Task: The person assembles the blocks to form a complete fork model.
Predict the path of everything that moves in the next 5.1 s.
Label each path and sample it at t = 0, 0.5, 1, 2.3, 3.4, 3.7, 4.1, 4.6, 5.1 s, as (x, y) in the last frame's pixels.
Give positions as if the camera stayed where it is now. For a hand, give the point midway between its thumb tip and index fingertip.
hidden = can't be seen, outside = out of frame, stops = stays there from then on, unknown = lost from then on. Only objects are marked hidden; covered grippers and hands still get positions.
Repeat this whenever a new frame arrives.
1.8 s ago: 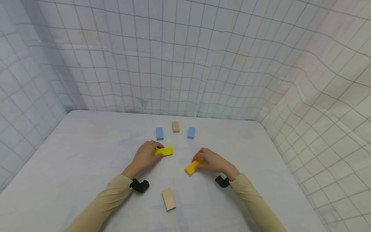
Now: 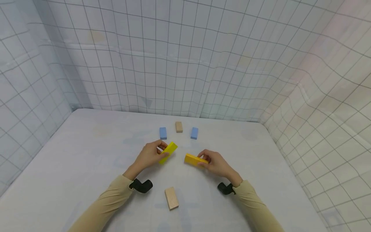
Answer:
long yellow block: (168, 153) (171, 155) (177, 158) (180, 161) stops
long orange block: (196, 160) (198, 156) (197, 153) (196, 153) (190, 146) (188, 146) (184, 145) (181, 145) (180, 146)
left hand: (162, 151) (164, 152) (170, 156) (171, 157) (175, 167) stops
right hand: (192, 162) (193, 157) (193, 154) (192, 153) (186, 147) (184, 146) (180, 144) (177, 143) (176, 144)

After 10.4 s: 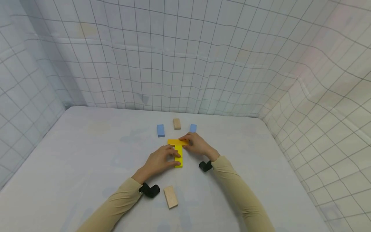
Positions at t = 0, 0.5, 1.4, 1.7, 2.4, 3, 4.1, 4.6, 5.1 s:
plain wooden block: (170, 197) (170, 197) (170, 197) (170, 197) (170, 197) (170, 197) (170, 197) (171, 197) (174, 190)
right hand: (176, 144) (176, 144) (177, 142) (178, 142) (180, 146) (175, 166) (167, 195) (169, 196) (171, 194)

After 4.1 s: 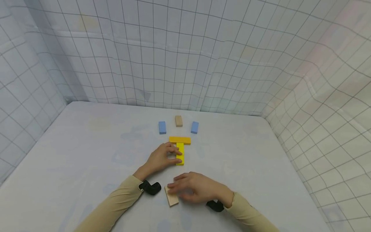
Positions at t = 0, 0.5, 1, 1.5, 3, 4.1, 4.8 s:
plain wooden block: (172, 196) (172, 195) (176, 189) (181, 184) (181, 178) (179, 173) (179, 173)
right hand: (169, 193) (170, 195) (173, 192) (176, 189) (177, 183) (176, 180) (177, 179)

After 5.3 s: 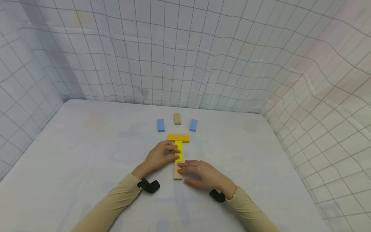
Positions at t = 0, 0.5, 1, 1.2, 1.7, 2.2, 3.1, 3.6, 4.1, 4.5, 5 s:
left hand: (173, 155) (173, 160) (174, 163) stops
right hand: (175, 176) (177, 175) (179, 172) (178, 172) (178, 171) (178, 172) (179, 162) (183, 141) (186, 133) stops

